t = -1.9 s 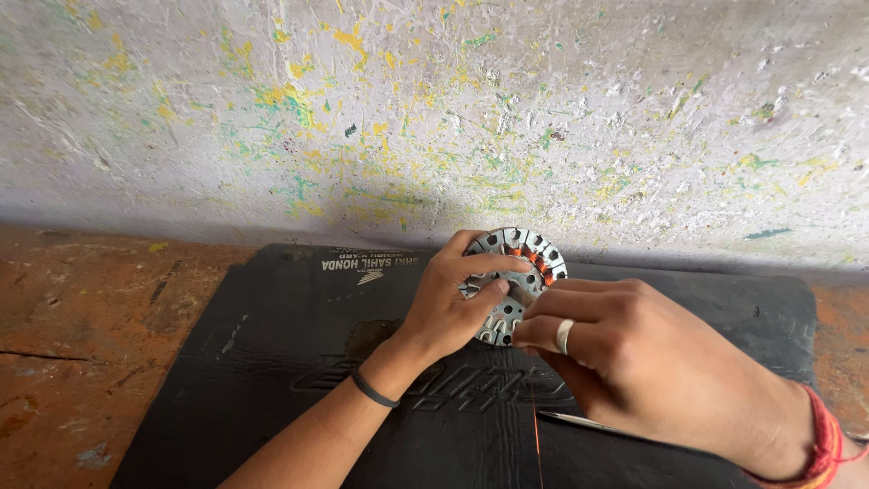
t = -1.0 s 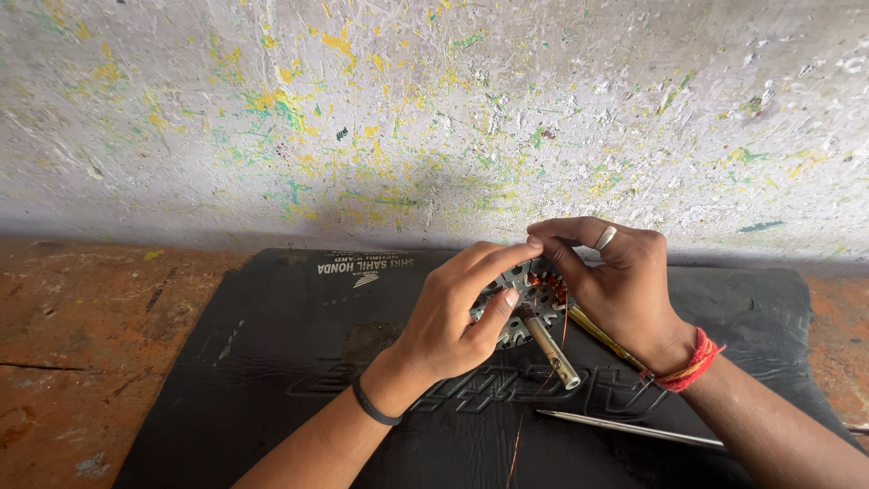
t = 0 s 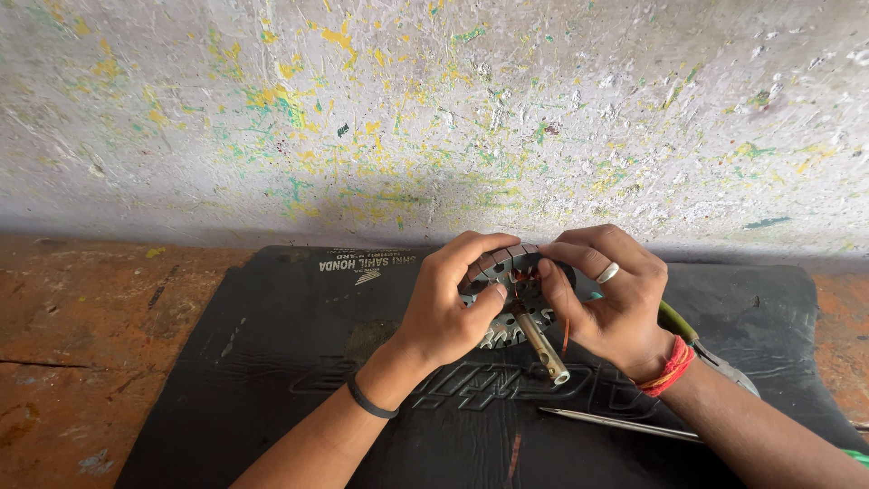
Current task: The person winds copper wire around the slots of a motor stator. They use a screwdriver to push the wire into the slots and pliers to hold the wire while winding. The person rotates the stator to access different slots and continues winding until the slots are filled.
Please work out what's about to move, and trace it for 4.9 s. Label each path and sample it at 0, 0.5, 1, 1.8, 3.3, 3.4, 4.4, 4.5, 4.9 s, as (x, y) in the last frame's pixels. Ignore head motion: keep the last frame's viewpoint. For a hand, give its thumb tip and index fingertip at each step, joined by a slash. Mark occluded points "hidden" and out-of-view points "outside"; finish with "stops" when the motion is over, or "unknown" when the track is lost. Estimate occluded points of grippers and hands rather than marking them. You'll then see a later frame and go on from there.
thin copper wire: (566, 340) (575, 364) (586, 384) (481, 404) (539, 351) (539, 350) (573, 324) (575, 334) (555, 349)
left hand: (498, 287)/(513, 245) (509, 279)/(518, 259) (499, 270)/(508, 262) (505, 268)/(507, 238) (504, 276)/(506, 252) (510, 282)/(509, 251) (513, 281)/(523, 256) (512, 284)/(523, 256) (516, 280)/(517, 245)
right hand: (546, 261)/(551, 250) (548, 278)/(551, 269) (541, 316)/(540, 306) (481, 466)/(475, 455) (530, 247)/(530, 239) (530, 246)/(531, 238) (558, 239)/(561, 228) (560, 246)/(566, 239) (549, 270)/(560, 266)

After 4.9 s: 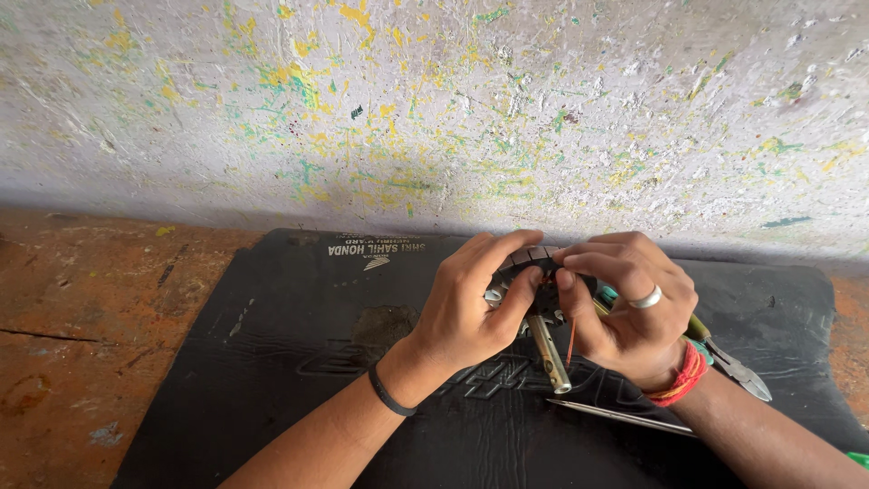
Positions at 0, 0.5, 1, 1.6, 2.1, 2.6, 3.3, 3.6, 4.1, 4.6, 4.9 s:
thin copper wire: (570, 342) (579, 362) (579, 375) (576, 384) (540, 433) (493, 388) (504, 367) (504, 367) (523, 328) (507, 370) (594, 376)
left hand: (533, 271)/(536, 235) (525, 269)/(536, 240) (525, 269)/(536, 249) (514, 264)/(533, 266) (524, 253)/(531, 237) (518, 249)/(525, 232) (533, 260)/(525, 236) (531, 262)/(523, 239) (537, 262)/(528, 246) (537, 269)/(549, 257) (542, 276)/(549, 252)
right hand: (568, 262)/(582, 258) (582, 271)/(586, 264) (573, 278)/(576, 274) (556, 303)/(561, 308) (566, 404)/(550, 394) (518, 456)/(513, 447) (583, 272)/(580, 247) (594, 266)/(588, 238) (554, 302)/(546, 277) (531, 427)/(517, 407) (585, 289)/(595, 282)

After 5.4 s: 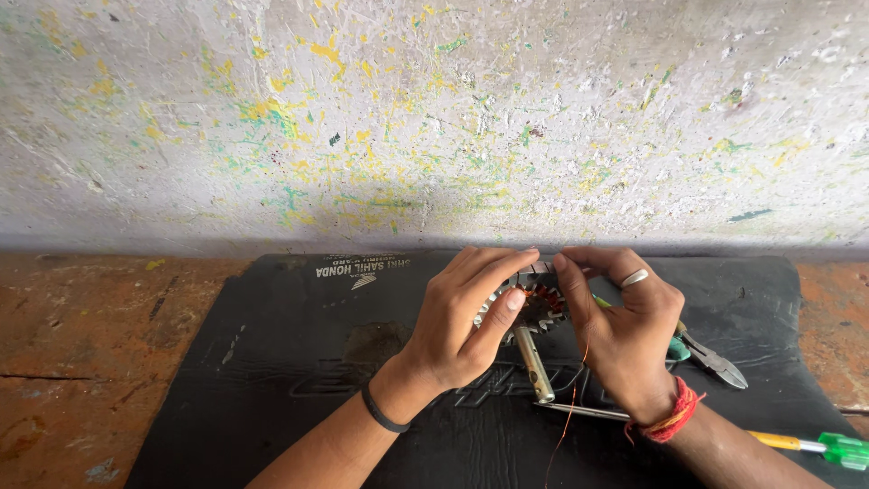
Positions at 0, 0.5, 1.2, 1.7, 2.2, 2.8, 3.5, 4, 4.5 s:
round metal motor stator with shaft: (523, 299) (520, 300) (508, 296) (511, 292) (517, 298) (511, 293) (503, 298) (513, 295) (508, 301)
thin copper wire: (577, 380) (571, 399) (563, 412) (545, 425) (485, 376) (504, 316) (504, 316) (461, 391) (468, 389)
left hand: (522, 290)/(533, 255) (532, 287)/(528, 245) (500, 280)/(503, 266) (503, 278)/(504, 252) (509, 281)/(509, 244) (499, 274)/(499, 264) (505, 274)/(506, 262) (509, 268)/(504, 250) (498, 271)/(500, 242)
right hand: (562, 262)/(572, 254) (549, 275)/(557, 264) (528, 295)/(536, 288) (509, 345)/(525, 342) (438, 475)/(470, 476) outside/(432, 475) (525, 299)/(520, 281) (512, 384)/(494, 377) outside

